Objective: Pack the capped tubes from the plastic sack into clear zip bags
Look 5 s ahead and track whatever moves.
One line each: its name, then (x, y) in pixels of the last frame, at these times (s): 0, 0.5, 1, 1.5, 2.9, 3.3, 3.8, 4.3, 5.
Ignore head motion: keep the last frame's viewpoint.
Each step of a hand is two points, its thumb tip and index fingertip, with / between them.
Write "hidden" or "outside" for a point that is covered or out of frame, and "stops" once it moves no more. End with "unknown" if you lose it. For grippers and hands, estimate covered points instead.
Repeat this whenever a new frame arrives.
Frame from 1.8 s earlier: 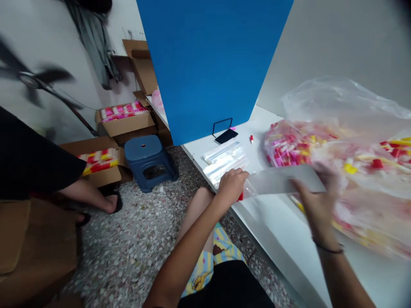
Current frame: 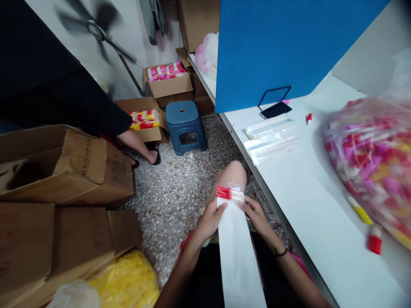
clear zip bag with capped tubes: (238, 252) (258, 254) (320, 253) (304, 253) (287, 191) (248, 173) (247, 174) (264, 182) (314, 195)
left hand: (228, 202)/(230, 201) (218, 187)/(214, 172) (183, 196)/(183, 193) (208, 197)/(211, 187) (242, 162)/(247, 165) (218, 189)/(222, 188) (230, 180)/(233, 183) (237, 173)/(239, 179) (313, 211)/(334, 189)
right hand: (239, 203)/(233, 203) (254, 206)/(263, 218) (267, 182)/(287, 193) (257, 208)/(282, 209) (319, 198)/(317, 196) (221, 197)/(224, 186) (225, 201)/(226, 189) (290, 188)/(304, 170) (366, 221)/(361, 219)

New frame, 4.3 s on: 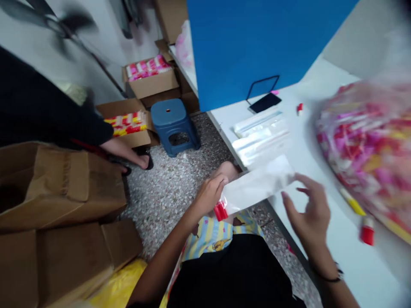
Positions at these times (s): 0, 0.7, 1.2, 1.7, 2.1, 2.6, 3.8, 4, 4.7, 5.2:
clear zip bag with capped tubes: (254, 187) (307, 194) (306, 193) (298, 191) (295, 190) (296, 190) (288, 187) (287, 187) stops
red-capped white tube: (367, 230) (367, 230) (367, 230) (367, 230) (353, 221) (342, 223) (319, 211) (316, 208) (314, 207) (313, 205)
left hand: (226, 180)/(228, 186) (307, 211)/(326, 186) (309, 211)/(326, 191) (327, 225)/(345, 208) (331, 230)/(344, 210) (334, 216)/(343, 212) (315, 227)/(332, 200) (319, 223)/(331, 195) stops
right hand: (281, 194)/(294, 175) (359, 218)/(354, 215) (341, 210)/(338, 214) (350, 215)/(338, 210) (364, 221)/(366, 215) (351, 218)/(345, 214) (332, 209)/(326, 212) (331, 210)/(324, 210) (326, 212)/(319, 198) (326, 218)/(323, 210)

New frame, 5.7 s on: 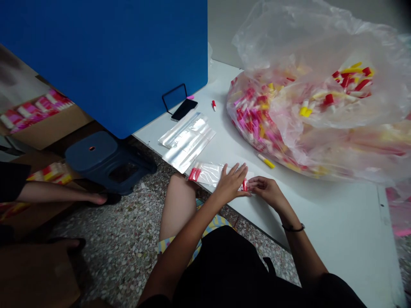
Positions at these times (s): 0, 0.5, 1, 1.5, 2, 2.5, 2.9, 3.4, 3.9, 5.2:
yellow-capped white tube: (266, 161) (266, 161) (258, 175) (248, 182) (248, 181) (248, 181) (250, 182) (249, 180) (249, 180) (242, 178)
right hand: (250, 189)/(248, 183) (250, 184)/(250, 183) (254, 171)/(256, 169) (248, 179)/(250, 181) (247, 177)/(248, 175) (247, 177)/(248, 174) (247, 177)/(249, 174) (248, 176)/(250, 174) (247, 175)/(250, 176) (249, 187)/(244, 178)

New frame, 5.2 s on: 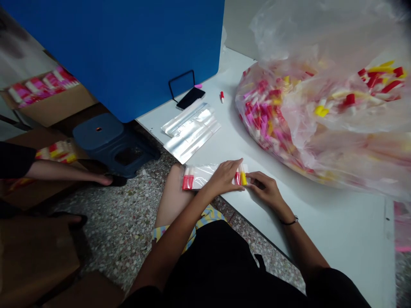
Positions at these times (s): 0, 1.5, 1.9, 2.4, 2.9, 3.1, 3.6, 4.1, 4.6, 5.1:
clear zip bag with capped tubes: (215, 177) (215, 178) (215, 179) (215, 180) (215, 180) (215, 181) (215, 179) (213, 180) (211, 180) (241, 210)
yellow-capped white tube: (243, 175) (243, 174) (243, 172) (245, 172) (245, 172) (245, 172) (245, 172) (245, 171) (239, 173) (233, 174)
left hand: (245, 191)/(245, 160) (245, 191)/(246, 165) (248, 188)/(247, 167) (245, 189)/(246, 169) (245, 189)/(245, 170) (245, 189)/(244, 171) (246, 177)/(245, 175) (245, 175)/(245, 177) (244, 173)/(245, 173) (239, 173)/(236, 173)
right hand: (248, 185)/(245, 175) (250, 182)/(248, 183) (249, 182)/(246, 179) (252, 180)/(248, 178) (253, 179)/(248, 177) (252, 179)/(248, 177) (252, 178)/(249, 179) (250, 176)/(247, 177) (248, 177)/(241, 178) (238, 180)/(236, 175)

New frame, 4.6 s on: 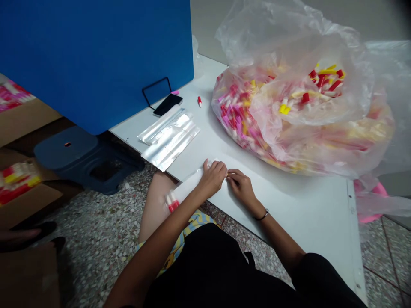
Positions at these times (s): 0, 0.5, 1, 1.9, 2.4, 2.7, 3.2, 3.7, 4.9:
clear zip bag with capped tubes: (194, 186) (225, 211) (219, 207) (220, 174) (215, 174) (216, 173) (221, 168) (218, 169) (219, 172)
red-capped white tube: hidden hidden (210, 186) (200, 178) (199, 183) (199, 180) (205, 175) (205, 176) (201, 171)
yellow-capped white tube: (220, 174) (215, 177) (209, 179) (191, 176) (191, 179) (190, 188) (193, 182) (197, 178) (192, 170)
left hand: (225, 174)/(227, 174) (220, 175)/(218, 175) (211, 179)/(212, 179) (191, 176)/(190, 174) (192, 179)/(193, 175) (188, 173)/(191, 176) (191, 184)/(193, 173) (201, 190)/(195, 179) (189, 184)/(190, 180)
right hand: (229, 178)/(223, 179) (220, 182)/(218, 177) (218, 178)/(217, 178) (203, 194)/(197, 166) (203, 198)/(197, 172) (204, 195)/(198, 169) (217, 185)/(207, 172) (215, 186)/(206, 174) (207, 195)/(204, 177)

